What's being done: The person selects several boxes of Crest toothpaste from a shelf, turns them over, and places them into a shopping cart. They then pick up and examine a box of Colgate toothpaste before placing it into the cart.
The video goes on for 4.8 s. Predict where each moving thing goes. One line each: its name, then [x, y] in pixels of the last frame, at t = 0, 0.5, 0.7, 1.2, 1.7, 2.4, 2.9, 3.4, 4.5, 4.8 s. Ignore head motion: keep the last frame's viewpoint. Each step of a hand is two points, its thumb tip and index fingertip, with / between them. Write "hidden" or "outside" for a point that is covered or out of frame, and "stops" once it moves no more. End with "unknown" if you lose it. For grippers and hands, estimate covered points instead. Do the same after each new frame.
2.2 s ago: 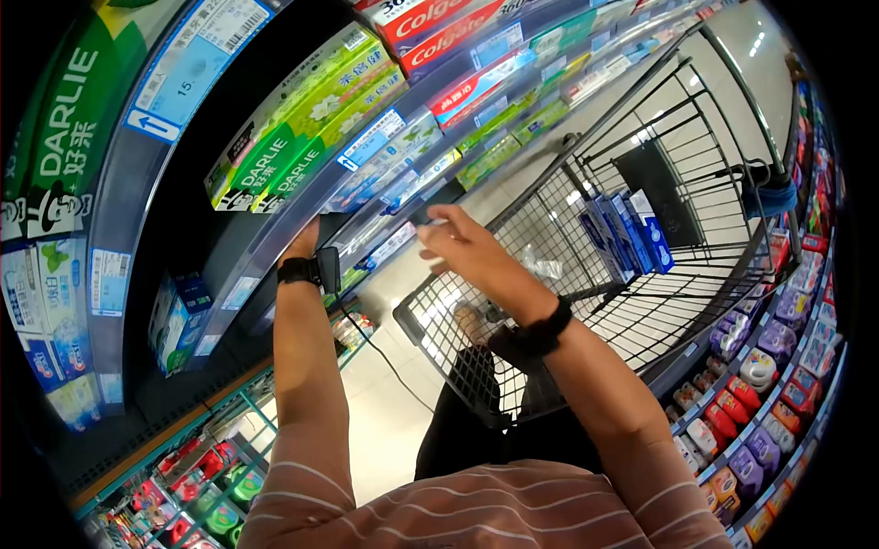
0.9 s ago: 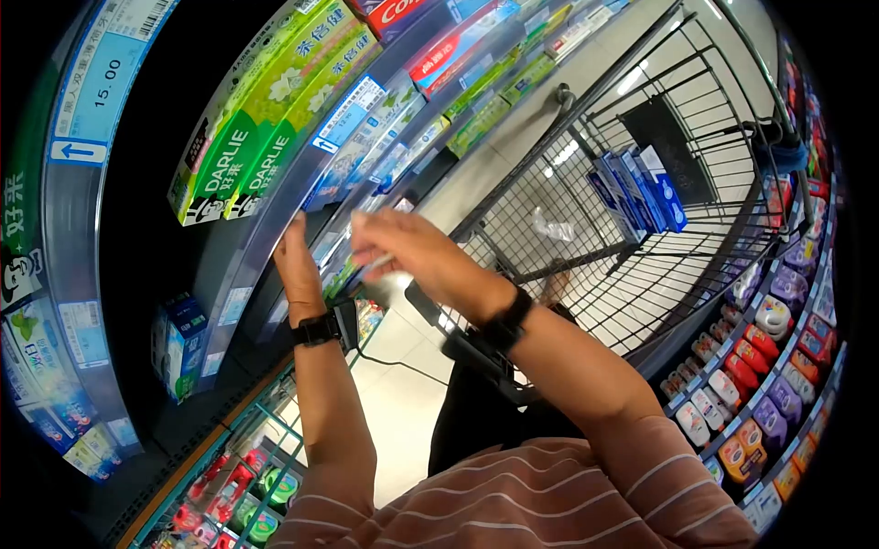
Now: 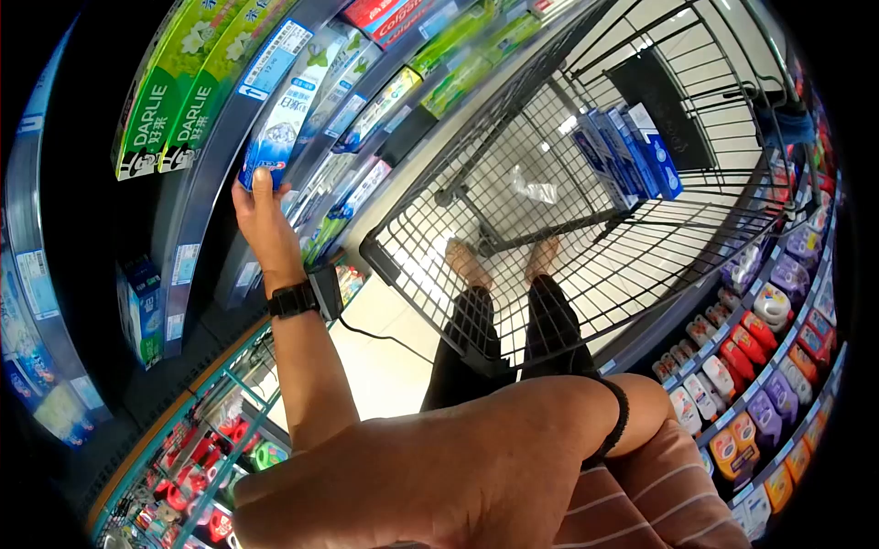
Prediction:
blue and white Crest toothpaste box: [288, 110] [295, 118] [302, 117] [345, 155] [363, 164] [359, 150] [358, 179] [414, 259] [431, 274] [425, 286]
left hand: [256, 170]/[257, 160] [254, 184]/[269, 171] [255, 186]/[270, 174] [280, 225]/[298, 215] [304, 225]/[322, 222] [304, 207]/[321, 206] [291, 248]/[320, 243] [289, 292]/[358, 274] [305, 271]/[369, 273] [308, 268]/[370, 280]

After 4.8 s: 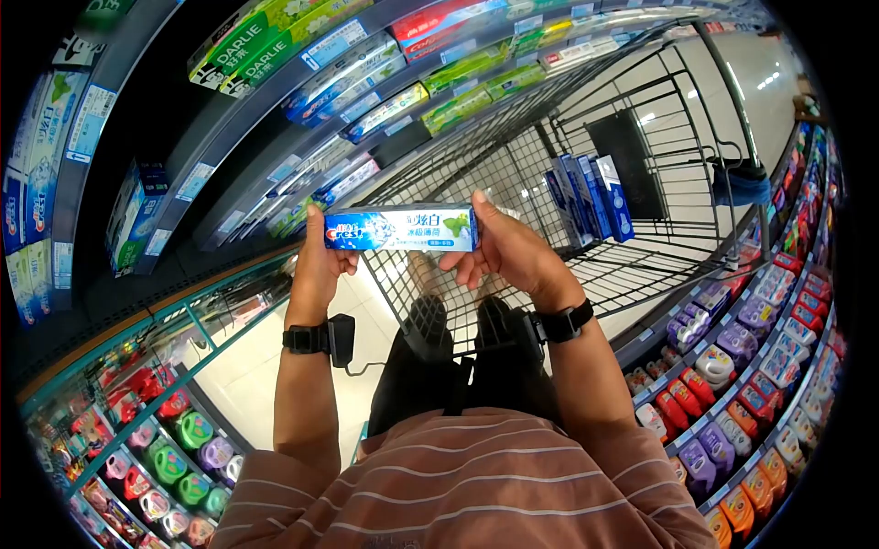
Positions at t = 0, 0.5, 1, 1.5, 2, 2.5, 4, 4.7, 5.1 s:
blue and white Crest toothpaste box: [400, 228] [425, 225] [458, 226] [421, 219] [426, 221] [411, 223] [329, 91] [335, 74] [339, 71]
left hand: [307, 205]/[352, 231] [339, 218]/[364, 215] [462, 269]/[429, 207] [398, 227]/[381, 174] [332, 176]/[369, 189] [305, 182]/[353, 196] [294, 132]/[282, 121] [286, 104]/[278, 98] [274, 125]/[272, 114]
right hand: [480, 192]/[445, 233] [501, 200]/[472, 218] [481, 203]/[451, 217] [467, 228]/[441, 258] [497, 228]/[471, 248] [495, 219]/[470, 250] [378, 113]/[379, 113] [341, 87]/[354, 94] [333, 73]/[365, 89]

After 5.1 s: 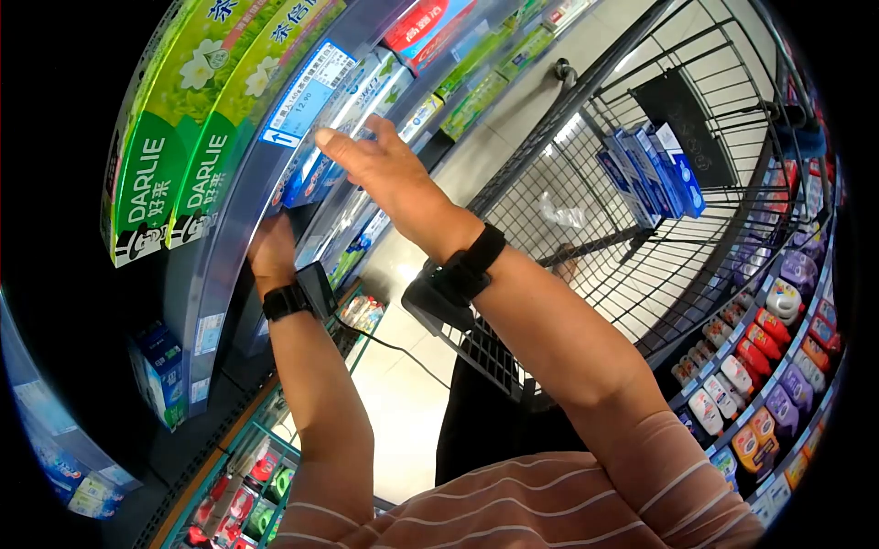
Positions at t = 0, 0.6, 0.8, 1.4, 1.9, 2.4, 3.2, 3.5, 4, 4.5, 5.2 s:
stack of blue and white Crest toothpaste boxes: [349, 121] [300, 173] [297, 188] [298, 217] [292, 233] [297, 314] [655, 351] [669, 215] [642, 189] [638, 191] [646, 188]
left hand: [272, 205]/[265, 191] [262, 201]/[259, 182] [244, 200]/[255, 177] [253, 242]/[273, 210] [264, 243]/[280, 221] [301, 346]/[302, 316] [518, 369]/[533, 338] [640, 223]/[632, 209] [621, 192]/[622, 191] [634, 210]/[611, 207] [643, 205]/[619, 192]
right hand: [321, 136]/[371, 131] [285, 151]/[311, 137] [282, 170]/[280, 142] [288, 190]/[337, 176] [266, 219]/[327, 180] [297, 331]/[337, 270] [680, 407]/[635, 304] [694, 218]/[648, 218] [652, 181]/[627, 188] [649, 214]/[642, 205] [655, 198]/[661, 185]

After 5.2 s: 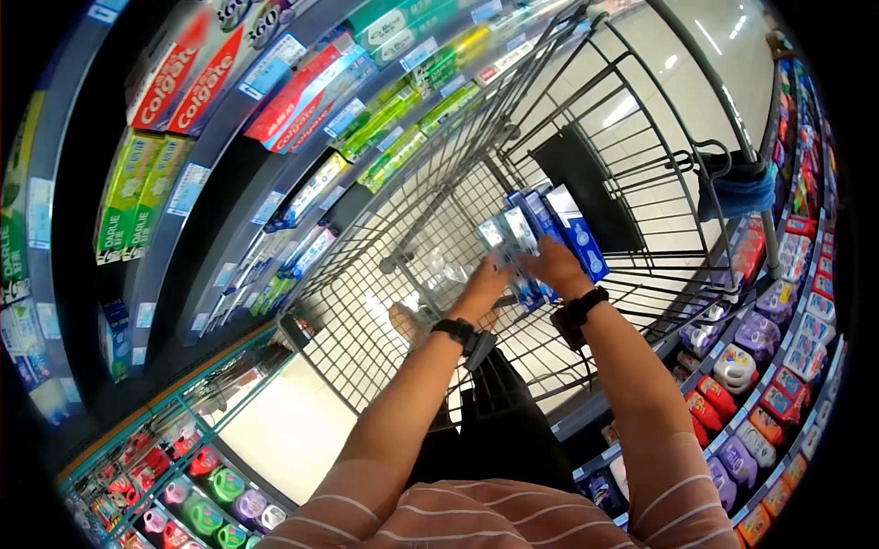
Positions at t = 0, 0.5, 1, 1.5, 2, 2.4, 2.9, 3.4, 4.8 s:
stack of blue and white Crest toothpaste boxes: [514, 251] [656, 152] stops
wire shopping cart: [505, 247] [511, 258] [517, 241] [576, 197] [626, 167] [633, 145] [641, 136] [649, 134] [681, 128]
red and blue Colgate toothpaste box: [301, 91] [301, 91] [301, 91] [301, 91] [301, 91] [301, 91] [307, 90] [297, 103] [426, 155]
left hand: [511, 268]/[495, 254] [357, 379]/[342, 354] [364, 359]/[354, 341] [448, 299]/[439, 287] [539, 227]/[528, 216] [498, 192]/[491, 163] [268, 123]/[247, 122] [283, 139]/[252, 130] [404, 223]/[365, 185]
right hand: [518, 261]/[538, 248] [516, 434]/[531, 400] [542, 389]/[557, 378] [631, 305]/[641, 288] [648, 256]/[675, 232] [674, 231]/[686, 213] [691, 217]/[698, 199] [692, 216]/[700, 202] [600, 164]/[578, 158]

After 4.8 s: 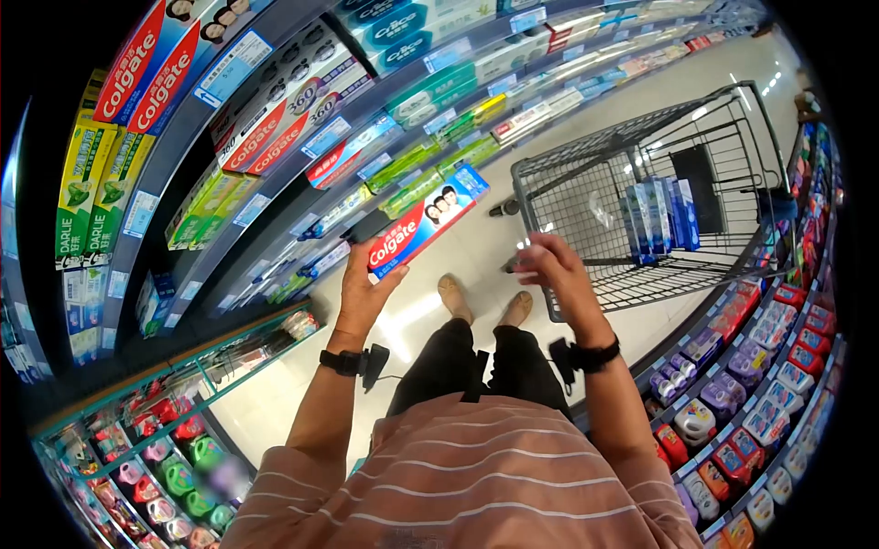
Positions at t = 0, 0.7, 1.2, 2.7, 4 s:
red and blue Colgate toothpaste box: [426, 222] [459, 226] [481, 204] [538, 221] [305, 180]
left hand: [403, 269]/[381, 240] [395, 292]/[346, 238] [390, 308]/[332, 232] [434, 454]/[320, 366] [216, 304]/[188, 246]
right hand: [540, 250]/[531, 239] [564, 208]/[538, 189] [641, 209]/[602, 162] [747, 227]/[698, 147] [463, 180]/[418, 76]

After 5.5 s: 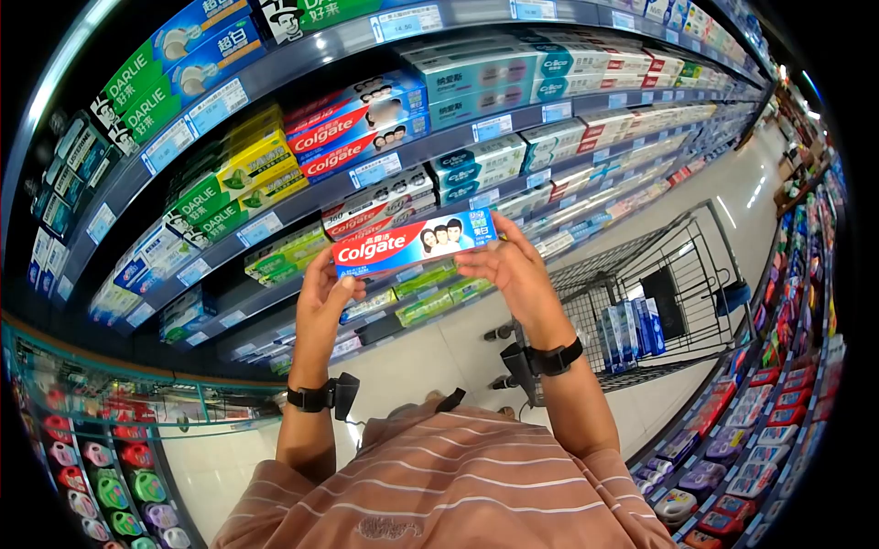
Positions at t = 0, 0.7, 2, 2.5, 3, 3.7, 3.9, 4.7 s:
red and blue Colgate toothpaste box: [415, 243] [414, 249] [396, 268] [389, 280] [395, 283] [399, 271] [402, 257] [363, 115]
left hand: [349, 278]/[337, 246] [350, 287]/[333, 247] [311, 282]/[331, 284] [297, 282]/[325, 307] [307, 283]/[329, 317] [320, 283]/[337, 285] [318, 273]/[334, 263] [295, 155]/[281, 120]
right hand: [495, 245]/[485, 214] [498, 249]/[486, 216] [480, 242]/[466, 254] [469, 241]/[448, 280] [469, 242]/[451, 287] [478, 244]/[466, 248] [481, 242]/[472, 218] [442, 113]/[451, 87]

